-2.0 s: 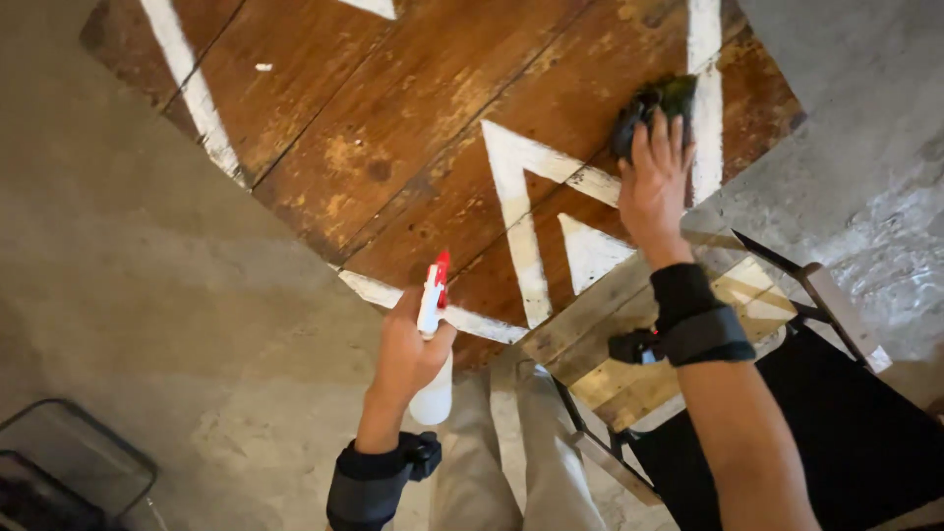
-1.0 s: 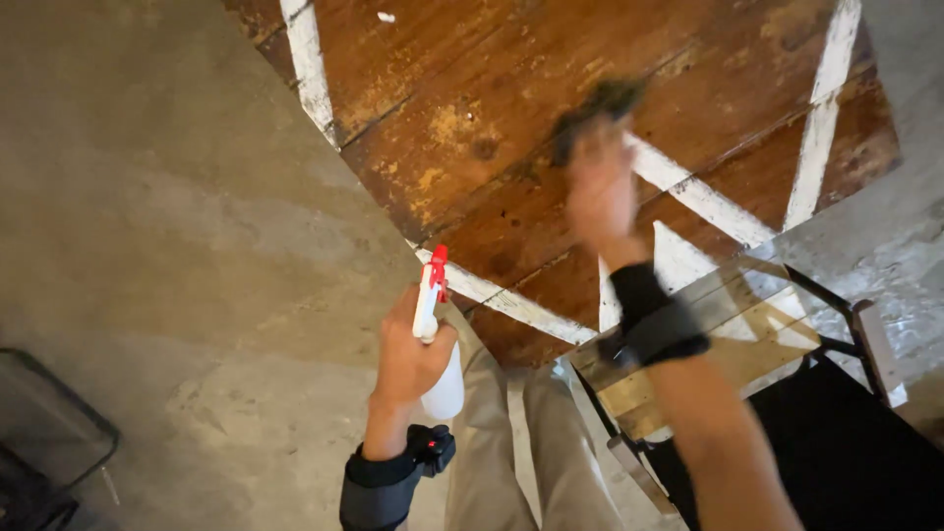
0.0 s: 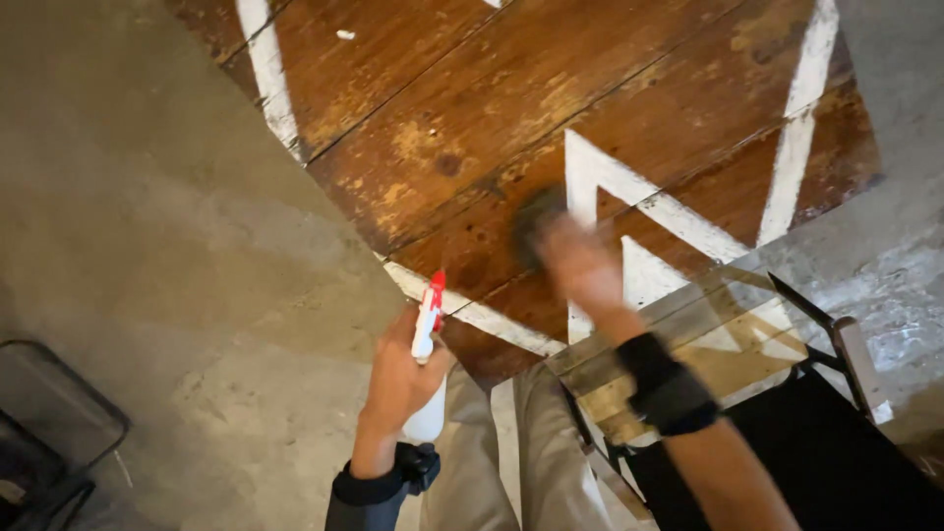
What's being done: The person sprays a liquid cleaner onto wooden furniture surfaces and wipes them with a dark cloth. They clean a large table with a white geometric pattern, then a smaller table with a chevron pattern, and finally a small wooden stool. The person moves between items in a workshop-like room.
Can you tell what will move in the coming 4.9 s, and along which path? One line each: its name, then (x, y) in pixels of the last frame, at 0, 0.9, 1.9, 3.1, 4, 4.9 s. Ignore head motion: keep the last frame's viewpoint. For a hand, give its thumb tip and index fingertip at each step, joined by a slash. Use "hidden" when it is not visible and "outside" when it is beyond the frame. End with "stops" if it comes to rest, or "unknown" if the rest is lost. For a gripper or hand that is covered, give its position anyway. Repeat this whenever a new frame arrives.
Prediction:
white spray bottle with red nozzle: (426, 360) (635, 206) (404, 244) (437, 179) (594, 68) (313, 273)
dark cleaning cloth: (541, 226) (770, 14) (719, 112) (555, 69) outside (376, 180)
left hand: (438, 344)/(436, 319) (662, 198)/(659, 167) (424, 237)/(429, 209) (457, 165)/(456, 130) (624, 55)/(618, 19) (329, 262)/(327, 233)
right hand: (559, 259)/(540, 232) (734, 92)/(741, 28) (662, 140)/(681, 97) (578, 113)/(537, 92) outside (377, 240)/(368, 210)

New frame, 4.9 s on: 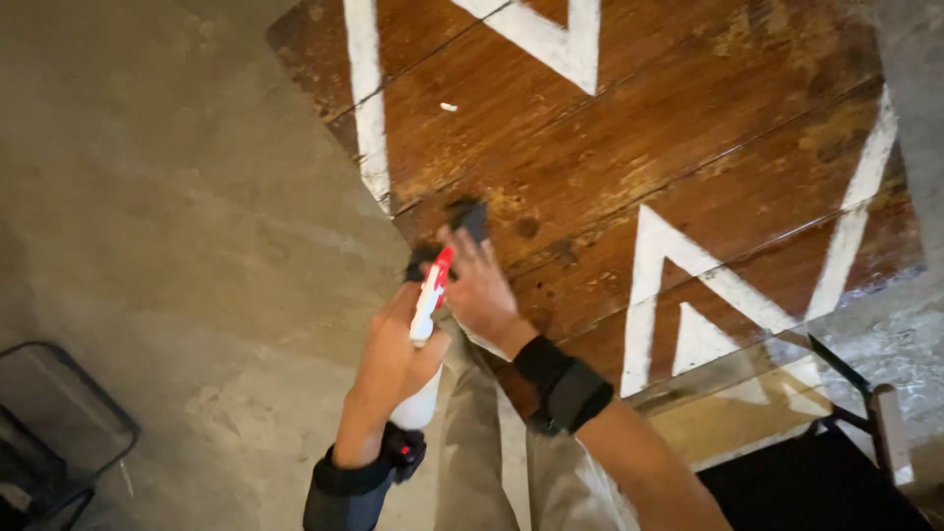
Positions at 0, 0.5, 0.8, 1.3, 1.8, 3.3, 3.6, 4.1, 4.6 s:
white spray bottle with red nozzle: (422, 341) (326, 379) (310, 364) (297, 283) (305, 190) outside outside outside outside
dark cleaning cloth: (453, 236) (416, 194) (503, 213) (398, 153) (491, 27) outside outside outside outside
left hand: (437, 331)/(434, 302) (336, 362)/(336, 334) (325, 355)/(324, 323) (311, 273)/(309, 242) (323, 185)/(319, 143) outside outside outside outside
right hand: (451, 293)/(442, 264) (415, 238)/(407, 201) (520, 257)/(507, 224) (392, 198)/(385, 159) (473, 78)/(481, 42) (687, 16)/outside outside outside outside

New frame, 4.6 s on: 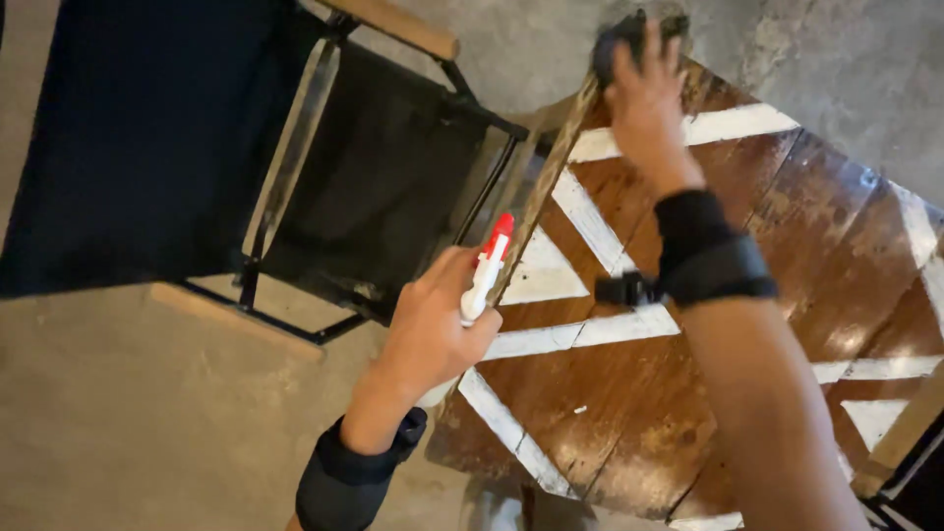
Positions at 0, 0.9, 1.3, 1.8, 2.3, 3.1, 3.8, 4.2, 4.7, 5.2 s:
white spray bottle with red nozzle: (468, 311) outside outside outside outside outside outside (484, 467) (549, 340) (525, 493)
dark cleaning cloth: (634, 44) (621, 280) (503, 447) (463, 447) (488, 457) (579, 352) (480, 397) (554, 218) (660, 30) (565, 266)
left hand: (489, 306)/(488, 255) outside/(492, 514) outside outside outside outside outside (497, 453)/(484, 414) (568, 328)/(558, 286) (538, 474)/(526, 436)
right hand: (616, 91)/(616, 45) (626, 326)/(604, 291) (530, 472)/(500, 457) (497, 477)/(459, 466) (520, 482)/(486, 465) (563, 385)/(561, 356) (496, 439)/(490, 414) (576, 251)/(545, 231) (651, 69)/(648, 33) (560, 308)/(545, 279)

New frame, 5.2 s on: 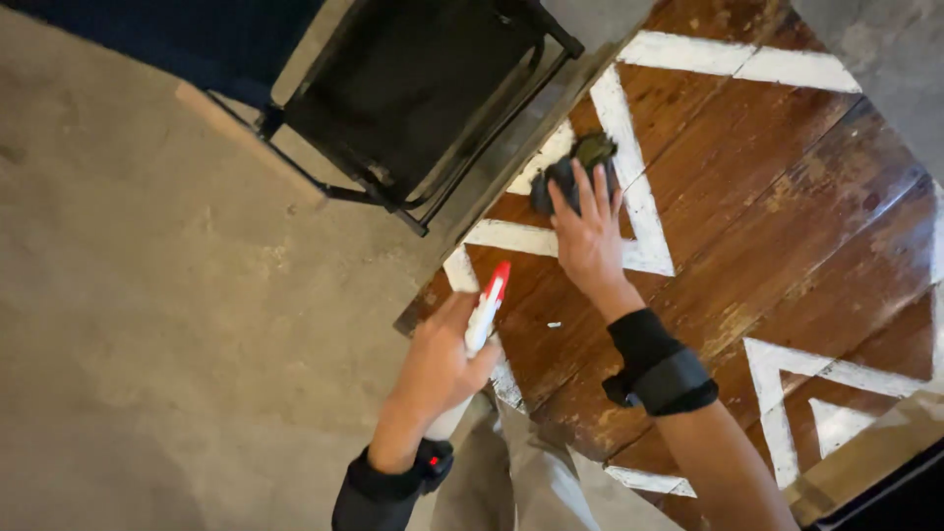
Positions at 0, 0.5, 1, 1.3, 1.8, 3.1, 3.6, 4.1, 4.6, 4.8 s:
white spray bottle with red nozzle: (470, 350) (458, 490) (470, 515) (528, 472) (613, 381) outside (730, 451) (746, 495) outside outside
dark cleaning cloth: (574, 173) (530, 305) (527, 367) (537, 325) (796, 40) (599, 371) (824, 130) (892, 164) (728, 345) (628, 465)
left hand: (488, 337)/(486, 299) (474, 480)/(465, 448) (483, 506)/(478, 474) (544, 456)/(535, 417) (629, 374)/(621, 328) outside/(629, 529) (741, 442)/(723, 409) (759, 486)/(742, 457) outside outside
right hand: (556, 216)/(551, 180) (529, 348)/(515, 323) (536, 407)/(509, 384) (582, 359)/(548, 347) (787, 73)/(785, 33) (617, 400)/(593, 381) (814, 165)/(811, 131) (863, 202)/(865, 168) (722, 388)/(707, 360) (645, 496)/(621, 473)

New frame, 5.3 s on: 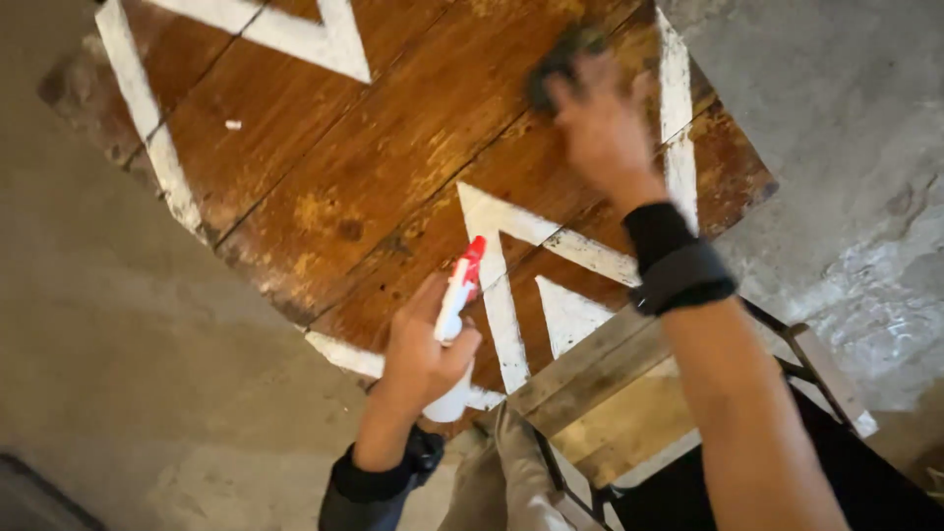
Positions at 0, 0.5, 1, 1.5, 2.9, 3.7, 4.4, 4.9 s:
white spray bottle with red nozzle: (450, 332) (536, 372) (428, 518) (409, 529) outside outside hidden outside
dark cleaning cloth: (563, 69) (735, 113) (454, 318) (441, 329) outside outside hidden hidden
left hand: (466, 323)/(466, 287) (559, 380)/(552, 332) (446, 512)/(440, 470) (421, 521)/(417, 480) outside unknown
right hand: (574, 115)/(553, 81) (720, 150)/(732, 105) (459, 350)/(447, 325) (469, 360)/(444, 342) outside outside unknown

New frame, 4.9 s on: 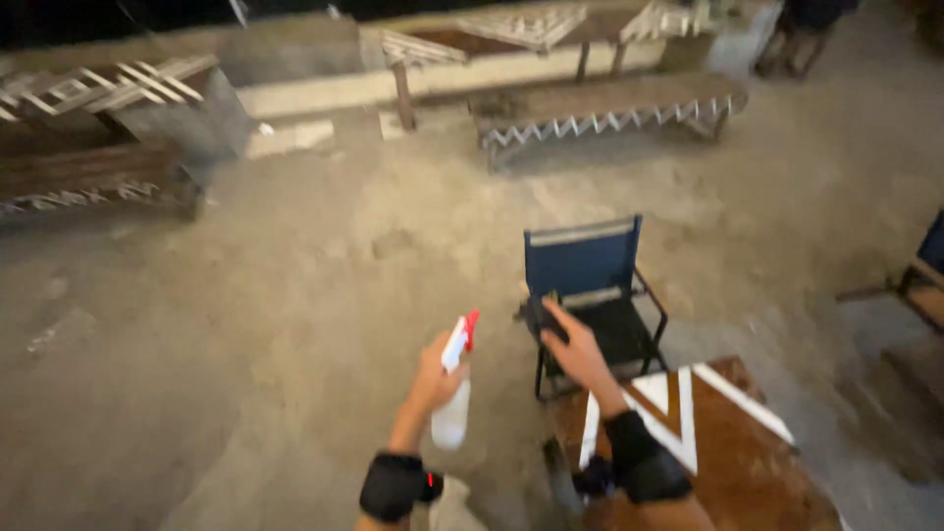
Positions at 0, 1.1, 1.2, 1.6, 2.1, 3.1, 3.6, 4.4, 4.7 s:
white spray bottle with red nozzle: (454, 381) (541, 120) (545, 111) (594, 80) (694, 73) (890, 135) outside outside outside
dark cleaning cloth: (543, 319) (619, 124) (625, 124) (647, 126) (737, 145) (883, 184) outside outside outside
left hand: (466, 366)/(461, 346) (550, 118)/(559, 110) (555, 108)/(565, 103) (600, 82)/(615, 78) (706, 74)/(719, 73) (895, 140)/(924, 141) outside outside outside
right hand: (544, 335)/(546, 303) (612, 131)/(631, 114) (617, 131)/(636, 118) (636, 129)/(660, 124) (733, 138)/(745, 150) (883, 178)/(896, 193) outside outside outside

